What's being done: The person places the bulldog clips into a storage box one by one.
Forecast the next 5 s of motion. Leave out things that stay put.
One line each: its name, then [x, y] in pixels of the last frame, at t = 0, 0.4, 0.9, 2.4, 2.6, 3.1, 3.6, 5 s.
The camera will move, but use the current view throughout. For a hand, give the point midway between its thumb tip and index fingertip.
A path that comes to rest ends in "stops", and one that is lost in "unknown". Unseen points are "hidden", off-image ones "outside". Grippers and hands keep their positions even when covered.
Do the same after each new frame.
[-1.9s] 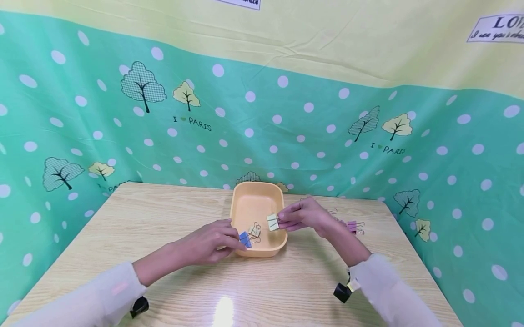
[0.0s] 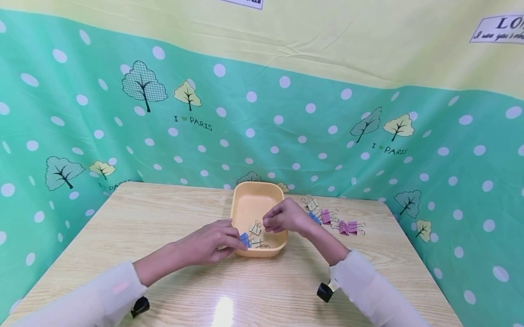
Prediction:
right hand: [261, 225] [266, 222] [273, 218] [297, 211] [298, 211] [305, 211] [310, 214] [302, 217]

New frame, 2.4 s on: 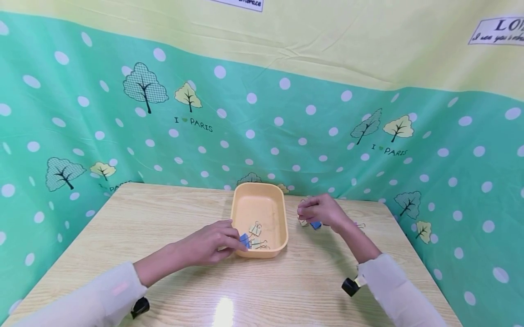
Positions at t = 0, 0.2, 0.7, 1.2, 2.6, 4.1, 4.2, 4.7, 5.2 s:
pale yellow bulldog clip: [303, 221] [303, 221] [303, 221] [303, 221] [300, 220] [297, 216] [298, 215] [301, 212] [310, 208]
right hand: [297, 212] [299, 212] [305, 212] [310, 214] [302, 218] [302, 213] [302, 213] [305, 211] [313, 208]

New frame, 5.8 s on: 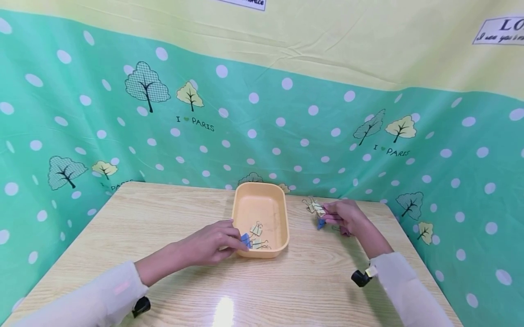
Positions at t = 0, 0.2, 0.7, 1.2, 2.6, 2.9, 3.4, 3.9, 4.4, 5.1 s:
pale yellow bulldog clip: [319, 210] [320, 211] [312, 208] [301, 209] [270, 219] [268, 222] [268, 230] [267, 237] stops
right hand: [322, 209] [322, 209] [316, 207] [305, 206] [272, 216] [270, 219] [268, 226] [269, 228] [281, 220] [308, 216]

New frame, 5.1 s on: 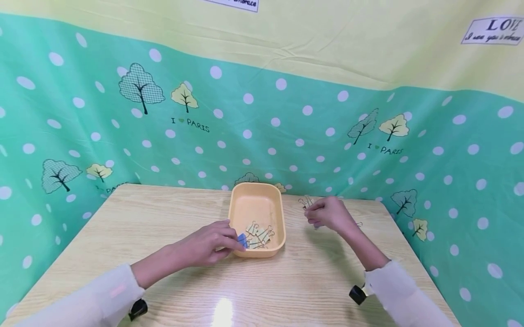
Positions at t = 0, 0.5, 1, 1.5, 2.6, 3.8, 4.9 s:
blue bulldog clip: [317, 225] [317, 225] [317, 225] [318, 219] [313, 220] [305, 217] [297, 209]
right hand: [304, 216] [323, 214] [327, 215] [324, 219] [316, 224] [311, 216] [302, 201]

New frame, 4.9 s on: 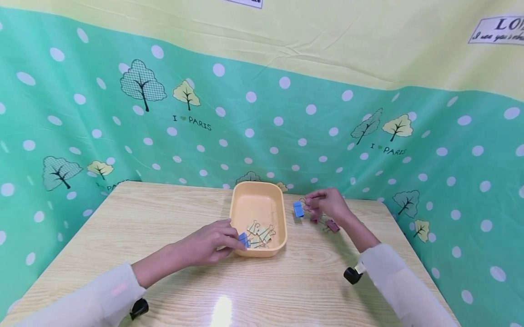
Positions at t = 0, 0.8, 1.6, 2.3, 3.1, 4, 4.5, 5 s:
blue bulldog clip: [299, 209] [283, 199] [268, 207] [266, 214] [263, 220] stops
right hand: [304, 201] [288, 190] [269, 197] [264, 205] [269, 203] [288, 204] [302, 204] [316, 210]

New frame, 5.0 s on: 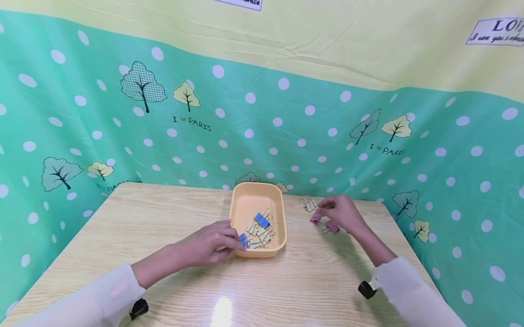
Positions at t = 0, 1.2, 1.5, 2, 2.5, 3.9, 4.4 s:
pink bulldog clip: [332, 227] [331, 229] [331, 230] [331, 237] [326, 236] [299, 207] [283, 199]
right hand: [316, 210] [326, 230] [325, 230] [327, 232] [327, 229] [306, 205] [290, 197]

